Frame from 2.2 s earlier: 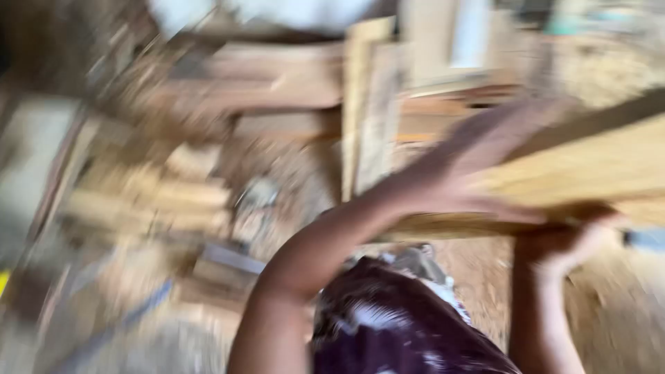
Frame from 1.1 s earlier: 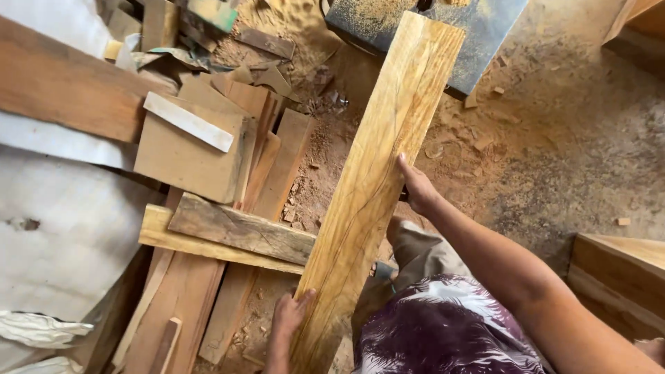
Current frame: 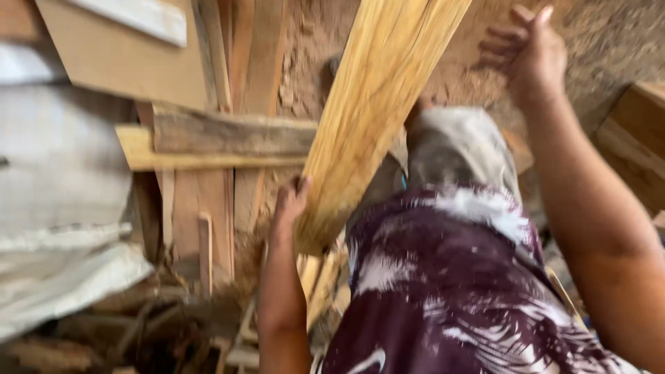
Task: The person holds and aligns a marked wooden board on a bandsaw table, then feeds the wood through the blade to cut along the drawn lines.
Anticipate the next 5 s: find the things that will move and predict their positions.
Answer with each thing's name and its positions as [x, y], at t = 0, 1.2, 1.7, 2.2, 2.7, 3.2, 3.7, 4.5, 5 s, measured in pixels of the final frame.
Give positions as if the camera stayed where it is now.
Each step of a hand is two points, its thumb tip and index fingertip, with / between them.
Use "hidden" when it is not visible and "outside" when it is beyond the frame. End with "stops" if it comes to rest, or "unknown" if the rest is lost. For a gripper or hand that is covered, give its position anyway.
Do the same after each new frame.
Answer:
long yellow wooden board with drawn lines: [390, 68] [415, 28] [414, 11] [398, 4] [393, 0] outside outside outside outside
left hand: [307, 177]/[307, 179] [331, 183]/[327, 182] [315, 174]/[312, 177] [296, 163]/[290, 160] [287, 156]/[278, 154] [275, 149]/[274, 148] [268, 142]/[266, 141] [261, 134]/[260, 138] [252, 127]/[251, 130]
right hand: [549, 13]/[515, 9] outside outside outside outside outside outside outside outside

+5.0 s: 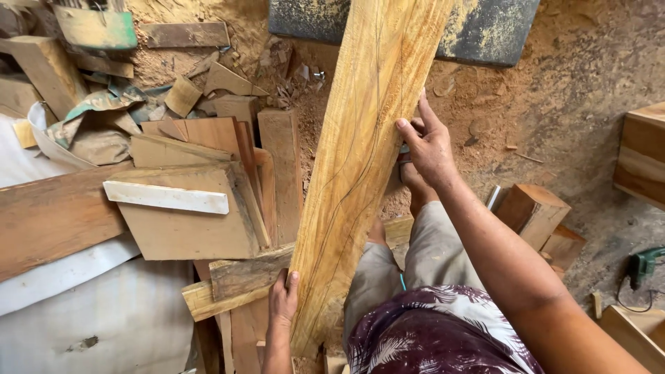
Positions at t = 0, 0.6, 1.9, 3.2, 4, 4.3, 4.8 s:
long yellow wooden board with drawn lines: [363, 133] [362, 125] [385, 116] [405, 141] [396, 135] [390, 130] [381, 129]
left hand: [295, 270]/[293, 267] [293, 264]/[294, 262] [329, 267]/[329, 268] [365, 267]/[362, 266] [350, 264]/[343, 258] [344, 259]/[340, 256] [329, 253]/[326, 248]
right hand: [400, 122]/[421, 87] [404, 112]/[428, 76] [426, 101]/[446, 62] [444, 131]/[462, 82] [433, 134]/[450, 88] [428, 134]/[447, 88] [420, 130]/[440, 87]

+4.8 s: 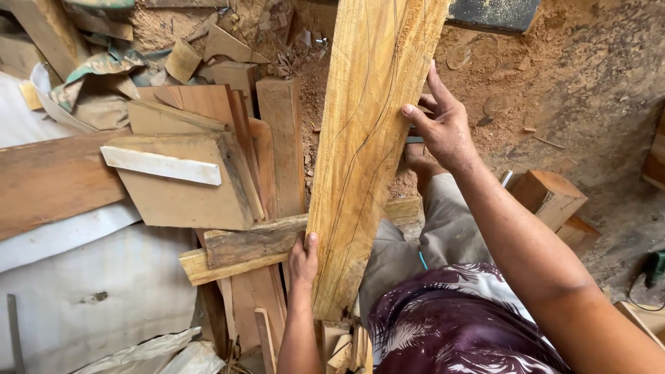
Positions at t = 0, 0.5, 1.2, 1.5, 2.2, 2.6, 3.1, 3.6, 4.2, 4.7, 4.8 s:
long yellow wooden board with drawn lines: [369, 106] [361, 100] [347, 93] [344, 87] [338, 80] [338, 75] [331, 64] [330, 55] [330, 46] [325, 41] [326, 39]
left hand: [312, 234]/[312, 228] [299, 229]/[297, 223] [278, 218]/[275, 212] [269, 211]/[271, 209] [257, 201]/[261, 197] [252, 193]/[253, 189] [244, 181]/[245, 177] [237, 176]/[238, 171] [229, 165]/[227, 162] [221, 155]/[221, 153] [219, 152]/[218, 151]
right hand: [405, 110]/[432, 61] [397, 106]/[426, 59] [384, 100]/[416, 56] [378, 96]/[413, 52] [372, 89]/[409, 47] [370, 84]/[407, 41] [369, 74]/[407, 29] [364, 70]/[403, 29] [365, 63]/[401, 20] [362, 52]/[390, 19] [362, 50]/[389, 17]

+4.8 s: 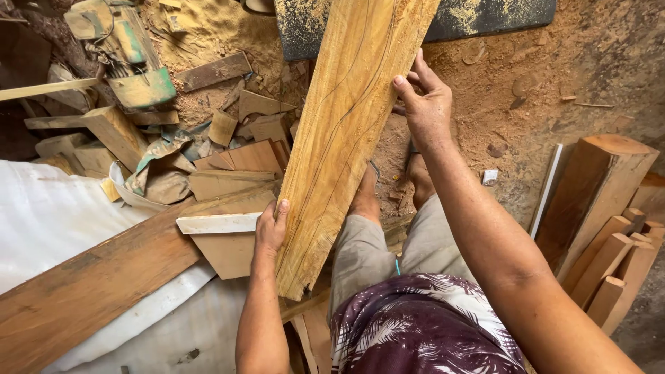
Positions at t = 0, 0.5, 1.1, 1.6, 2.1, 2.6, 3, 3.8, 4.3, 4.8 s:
long yellow wooden board with drawn lines: [359, 80] [356, 75] [353, 68] [352, 62] [352, 72] [352, 82] [361, 78] [365, 74] [369, 71] [370, 68]
left hand: [285, 201]/[279, 199] [279, 193]/[279, 194] [275, 188]/[268, 187] [274, 183]/[267, 182] [283, 187]/[281, 186] [297, 194]/[293, 190] [304, 193]/[300, 191] [309, 190]/[304, 188] [311, 187]/[304, 187] [312, 185]/[301, 186]
right hand: [398, 81]/[417, 47] [397, 74]/[418, 38] [393, 67]/[413, 31] [395, 60]/[412, 27] [398, 57]/[419, 21] [389, 106]/[430, 66] [384, 115]/[416, 71] [387, 109]/[418, 65] [390, 105]/[420, 60] [391, 100]/[421, 54]

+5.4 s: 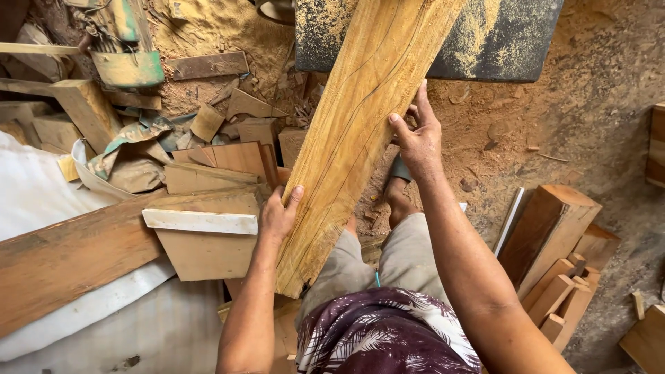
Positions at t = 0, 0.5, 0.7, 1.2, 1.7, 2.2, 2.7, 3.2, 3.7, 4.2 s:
long yellow wooden board with drawn lines: [374, 85] [374, 81] [375, 79] [375, 75] [376, 68] [376, 65] [377, 63] stops
left hand: [299, 187]/[294, 191] [298, 182]/[291, 185] [299, 182]/[290, 185] [300, 179]/[288, 180] [303, 175]/[294, 176] [305, 173]/[296, 173] [309, 171]/[301, 172] [312, 170]/[303, 172] [316, 170]/[306, 171] [320, 168]/[311, 172]
right hand: [392, 117]/[425, 78] [392, 113]/[426, 74] [393, 110]/[427, 71] [394, 105]/[427, 66] [395, 101]/[430, 60] [400, 96]/[433, 57] [400, 93]/[433, 46] [406, 82]/[438, 40] [405, 81]/[438, 37] [411, 73]/[442, 29]

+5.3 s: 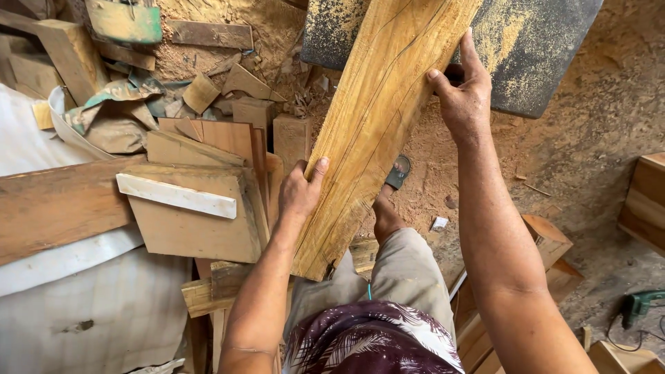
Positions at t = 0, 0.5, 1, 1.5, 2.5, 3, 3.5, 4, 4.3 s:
long yellow wooden board with drawn lines: [400, 60] [399, 59] [403, 56] [405, 56] [397, 102] [404, 107] [412, 107] [421, 101] [420, 100]
left hand: [325, 161]/[315, 168] [326, 160]/[320, 167] [332, 159]/[325, 167] [339, 158]/[327, 161] [363, 207]/[342, 174] [377, 209]/[355, 176] [386, 208]/[360, 176] stops
right hand: [430, 73]/[468, 27] [433, 66]/[470, 19] [438, 59]/[475, 11] [445, 51]/outside [390, 228]/[409, 206] [405, 229]/[423, 206] [416, 226]/[433, 202] stops

